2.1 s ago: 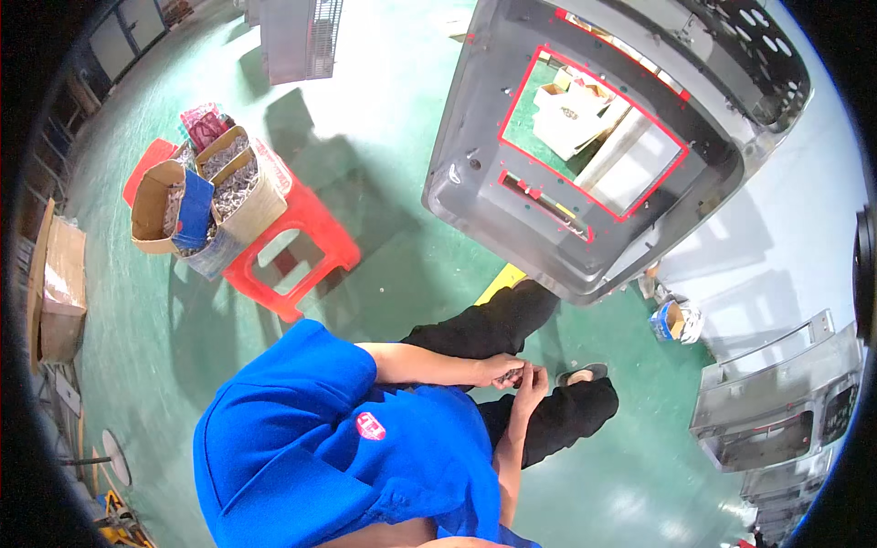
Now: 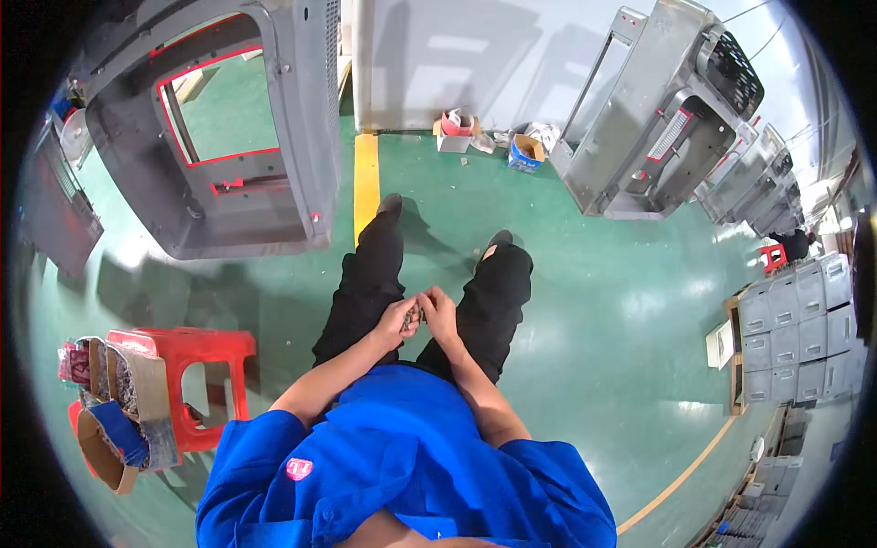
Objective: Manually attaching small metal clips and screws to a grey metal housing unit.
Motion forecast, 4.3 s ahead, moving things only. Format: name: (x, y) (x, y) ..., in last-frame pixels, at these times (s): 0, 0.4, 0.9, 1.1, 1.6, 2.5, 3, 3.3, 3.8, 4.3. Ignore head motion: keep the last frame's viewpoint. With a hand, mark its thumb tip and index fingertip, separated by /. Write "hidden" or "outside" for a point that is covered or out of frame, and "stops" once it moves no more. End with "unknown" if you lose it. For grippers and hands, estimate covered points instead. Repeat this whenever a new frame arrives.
grey metal housing with red-edged window: (660, 123) (660, 123) (660, 123) (660, 123) (640, 119) (613, 102) (584, 89) (584, 89) (596, 103) (582, 93)
right hand: (420, 295)/(423, 301) (421, 295)/(424, 302) (418, 294)/(422, 299) (440, 280)/(444, 280) (524, 221)/(536, 209) (482, 217)/(496, 198) (415, 295)/(422, 296) (424, 283)/(426, 283) (701, 102)/(705, 105) (690, 85)/(696, 87)

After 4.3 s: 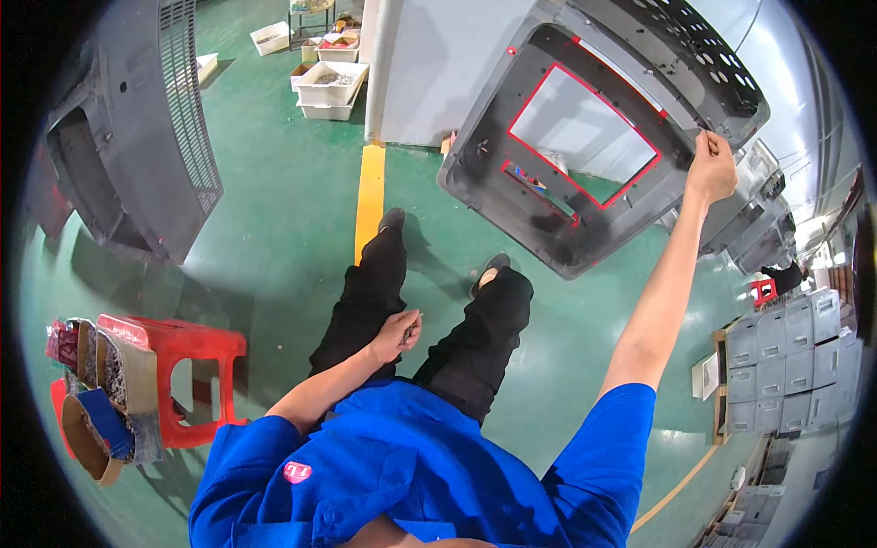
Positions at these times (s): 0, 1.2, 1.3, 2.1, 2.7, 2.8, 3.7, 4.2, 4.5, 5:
handful of small metal clips and screws: (410, 332) (425, 317) (425, 318) (414, 326) (418, 332) (419, 334) (415, 334) (416, 325) hidden hidden
grey metal housing with red-edged window: (598, 130) (541, 128) (541, 128) (541, 128) (495, 115) (483, 118) (427, 114) (421, 133) (421, 133) (403, 151)
left hand: (415, 310)/(415, 325) (432, 283)/(428, 308) (434, 284)/(430, 309) (419, 309)/(424, 317) (428, 318)/(435, 323) (428, 320)/(436, 324) (426, 315)/(431, 328) (426, 298)/(419, 321) (443, 287)/(439, 309) (461, 257)/(461, 238)
right hand: (702, 133)/(707, 135) (447, 296)/(448, 289) (451, 294)/(452, 286) (715, 147)/(715, 144) (624, 160)/(627, 156) (614, 153)/(617, 148) (560, 108)/(565, 104) (438, 290)/(436, 278) (446, 301)/(443, 286) (526, 227)/(531, 222)

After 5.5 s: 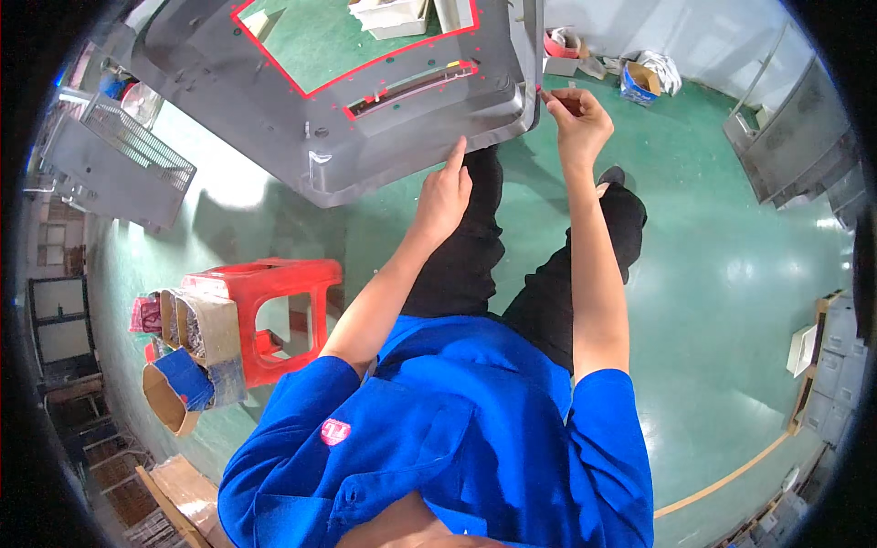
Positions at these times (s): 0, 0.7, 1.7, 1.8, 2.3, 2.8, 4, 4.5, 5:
grey metal housing with red-edged window: (363, 62) (348, 71) (291, 16) (279, 5) (197, 42) (144, 128) stops
grey metal housing with red-edged window: (795, 137) (795, 137) (795, 137) (795, 137) (795, 137) (795, 137) (756, 78) (727, 93) (728, 77)
left hand: (466, 171)/(459, 140) (472, 183)/(463, 144) (474, 180)/(456, 137) (461, 175)/(442, 135) (385, 173)/(363, 137) (407, 226)/(415, 209) (472, 271)/(483, 276) stops
right hand: (552, 97)/(556, 95) (558, 88)/(567, 87) (473, 105)/(469, 99) (454, 110)/(447, 103) (474, 139)/(474, 133) (563, 168)/(569, 164) (704, 161)/(703, 166) (626, 184)/(633, 181) (620, 175)/(625, 173)

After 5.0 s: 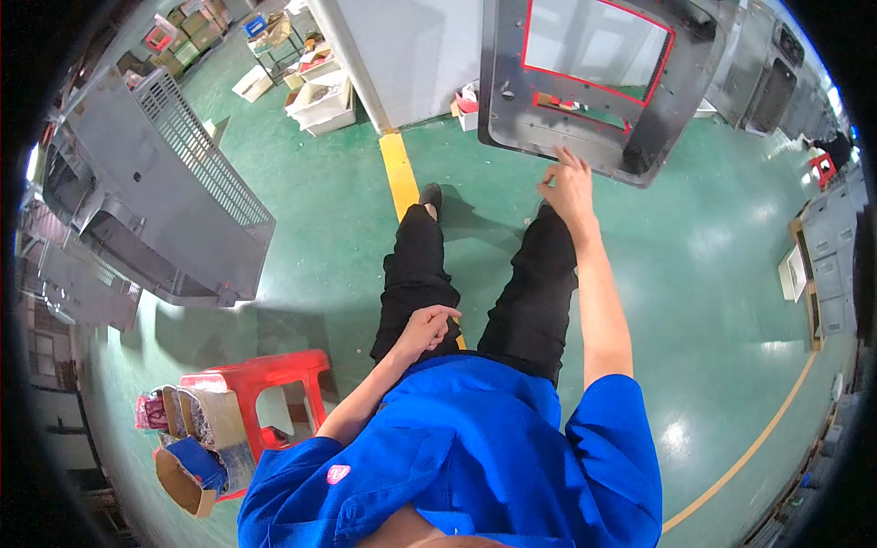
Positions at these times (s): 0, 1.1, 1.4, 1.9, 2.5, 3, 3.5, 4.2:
grey metal housing with red-edged window: (596, 66) (574, 33) (529, 11) outside outside (451, 11) (373, 42) (373, 42)
left hand: (446, 318)/(458, 317) (449, 316)/(461, 315) (448, 314)/(462, 312) (447, 310)/(461, 312) (447, 311)/(460, 314) (440, 308)/(450, 319) (434, 307)/(445, 313) (400, 296)/(407, 328)
right hand: (544, 190)/(547, 187) (520, 170)/(523, 163) outside outside outside outside (331, 36)/(336, 26) (413, 311)/(414, 302)

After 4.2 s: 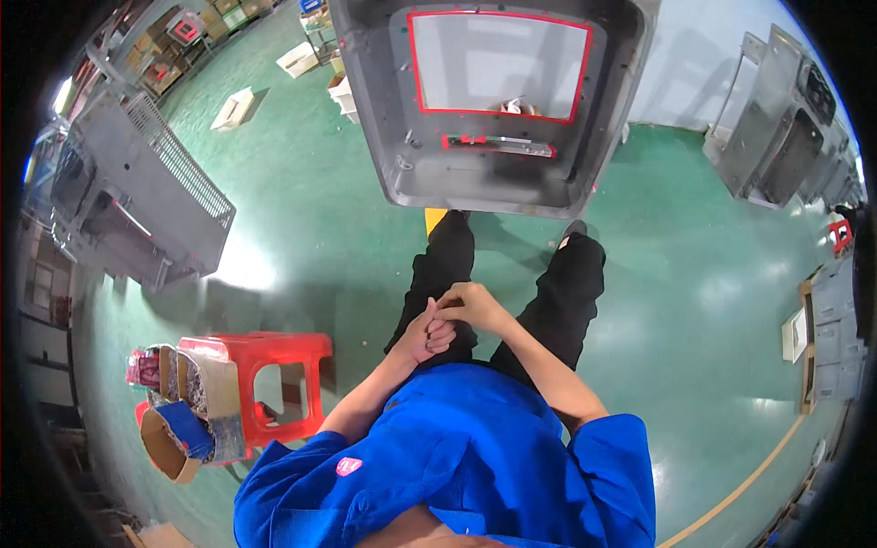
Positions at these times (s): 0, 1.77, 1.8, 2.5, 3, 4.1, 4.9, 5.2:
handful of small metal clips and screws: hidden (473, 326) (475, 326) (484, 331) (446, 327) (452, 328) stops
grey metal housing with red-edged window: (500, 82) (471, 111) (475, 110) (447, 89) (352, 118) (318, 115) stops
grey metal housing with red-edged window: (774, 121) (774, 121) (774, 121) (774, 121) (774, 121) (774, 121) (722, 108) (717, 101)
left hand: (427, 296)/(428, 329) (483, 305)/(488, 318) (484, 306)/(489, 319) (500, 308)/(505, 316) (454, 308)/(460, 320) (460, 310)/(468, 317) stops
right hand: (438, 313)/(440, 304) (486, 250)/(490, 244) (487, 249)/(491, 243) (500, 233)/(504, 227) (451, 230)/(454, 223) (500, 245)/(499, 240) (679, 180)/(685, 181) (669, 170)/(674, 171)

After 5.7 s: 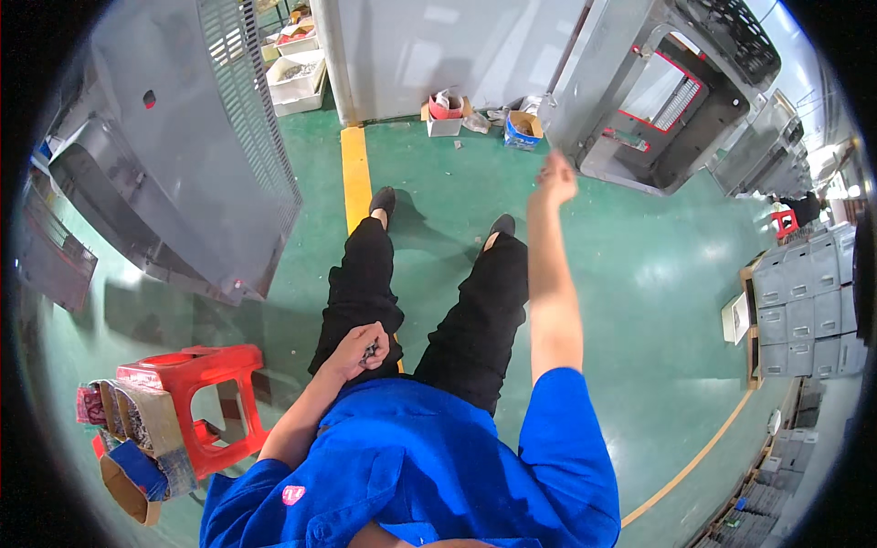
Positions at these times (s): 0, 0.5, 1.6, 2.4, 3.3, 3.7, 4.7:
grey metal housing with red-edged window: (660, 96) (660, 96) (617, 85) (596, 56) (580, 77) (562, 103) (509, 99)
left hand: (379, 323)/(379, 346) (359, 312)/(368, 339) (374, 323)/(377, 344) (377, 328)/(385, 341) (385, 331)/(389, 345) (378, 325)/(379, 348) (373, 326)/(379, 339)
right hand: (554, 154)/(553, 159) (371, 329)/(374, 322) outside outside (489, 216)/(504, 181) (463, 233)/(481, 192) (480, 255)/(481, 254)

